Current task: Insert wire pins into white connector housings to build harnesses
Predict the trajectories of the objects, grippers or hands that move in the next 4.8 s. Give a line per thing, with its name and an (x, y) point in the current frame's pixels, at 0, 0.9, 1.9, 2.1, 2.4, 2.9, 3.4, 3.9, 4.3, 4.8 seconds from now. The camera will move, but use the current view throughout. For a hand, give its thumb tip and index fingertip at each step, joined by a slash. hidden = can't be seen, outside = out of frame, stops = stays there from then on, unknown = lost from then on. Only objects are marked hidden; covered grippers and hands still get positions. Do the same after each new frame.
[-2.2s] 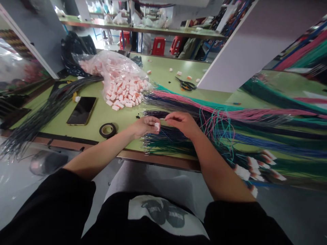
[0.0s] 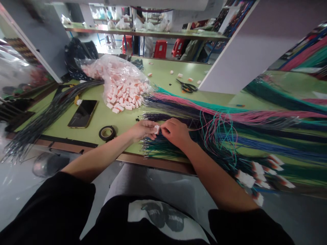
pink wire: hidden hidden hidden (216, 100) (175, 103) (168, 124) (164, 128) (164, 126) stops
right hand: (164, 127)/(161, 130) (175, 116)/(172, 115) unknown

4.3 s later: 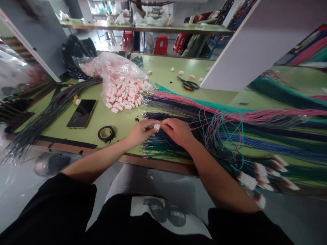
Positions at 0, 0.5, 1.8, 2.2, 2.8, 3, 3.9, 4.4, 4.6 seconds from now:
white connector housing: (157, 127) (156, 127) (151, 128) (174, 130) hidden hidden (219, 215) stops
left hand: (159, 130)/(160, 124) (158, 129)/(159, 123) (153, 128)/(152, 122) (173, 129)/(179, 121) unknown
right hand: (163, 125)/(161, 128) (163, 124)/(160, 128) (156, 123)/(153, 125) (205, 116)/(198, 115) (182, 150)/(177, 149) (174, 152)/(169, 153) (158, 150)/(154, 149) (160, 152)/(157, 154) (160, 153)/(158, 156)

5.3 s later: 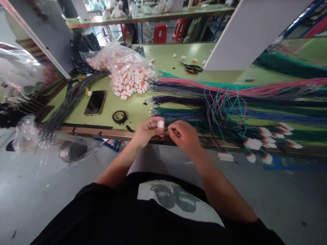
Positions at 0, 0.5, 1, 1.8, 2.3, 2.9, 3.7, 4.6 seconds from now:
white connector housing: (160, 125) (161, 125) (162, 125) (163, 129) (164, 131) (164, 131) (161, 124) (163, 124)
blue wire: hidden hidden hidden hidden hidden (187, 118) (170, 126) (169, 127)
left hand: (165, 129)/(162, 121) (166, 130)/(163, 122) (167, 130)/(164, 122) (169, 134)/(166, 125) (168, 136)/(168, 127) (168, 136)/(167, 126) (166, 129)/(163, 121) (169, 128)/(164, 122)
right hand: (171, 128)/(169, 132) (171, 129)/(169, 133) (171, 130)/(169, 134) (175, 125)/(173, 128) (188, 122)/(184, 125) (190, 119)/(187, 121) (172, 126)/(169, 128) (172, 126)/(169, 130)

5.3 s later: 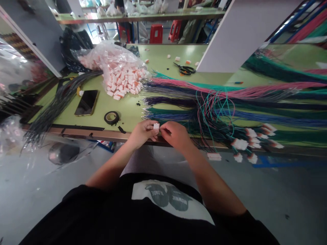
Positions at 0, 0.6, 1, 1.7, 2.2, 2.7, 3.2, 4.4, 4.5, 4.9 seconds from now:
white connector housing: (156, 127) (159, 132) (158, 129) (160, 123) (160, 123) (161, 125) (163, 126) (163, 126) (162, 124) (160, 122)
dark purple wire: hidden (165, 108) (173, 100) (168, 125) (166, 125) (166, 127) (168, 127) hidden hidden hidden
black wire: hidden hidden hidden hidden hidden hidden hidden (172, 104) (169, 107) (169, 121)
left hand: (162, 130)/(158, 124) (160, 137)/(161, 128) (160, 135)/(160, 126) (164, 127)/(161, 120) (165, 128)/(162, 120) (166, 130)/(163, 122) (168, 131)/(165, 123) (167, 130)/(165, 122) (167, 129)/(164, 121) (166, 126)/(161, 119)
right hand: (162, 129)/(160, 134) (165, 112)/(163, 113) (171, 104)/(168, 103) (171, 124)/(169, 127) (168, 125)/(166, 128) (167, 128)/(166, 131) (168, 129)/(165, 132) (174, 107)/(171, 107) (171, 111)/(167, 110) (171, 120)/(170, 123)

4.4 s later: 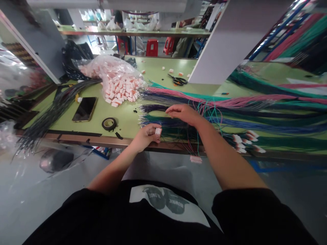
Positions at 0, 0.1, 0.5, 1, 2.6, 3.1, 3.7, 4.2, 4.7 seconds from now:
white connector housing: (158, 131) (157, 130) (155, 128) (155, 127) (159, 117) stops
black wire: (167, 112) (163, 115) (164, 127) (162, 128) hidden hidden hidden hidden hidden
gray wire: hidden hidden hidden hidden (184, 98) (171, 116) (167, 117) (168, 119) (168, 120)
left hand: (162, 136)/(160, 128) (162, 135)/(159, 127) (161, 131)/(156, 125) (160, 131)/(156, 125) (162, 122)/(161, 116) stops
right hand: (168, 114)/(166, 114) (166, 118)/(162, 117) (166, 127)/(165, 129) (165, 129)/(164, 131) (178, 95)/(178, 99) (173, 115)/(170, 117) (171, 118)/(166, 119) (171, 117)/(169, 120) (171, 119)/(170, 124)

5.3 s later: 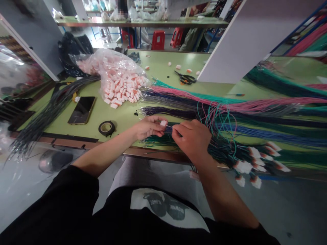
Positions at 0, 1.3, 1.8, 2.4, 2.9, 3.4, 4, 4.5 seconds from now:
pink wire: hidden hidden (171, 114) (170, 123) (170, 123) (171, 124) hidden hidden

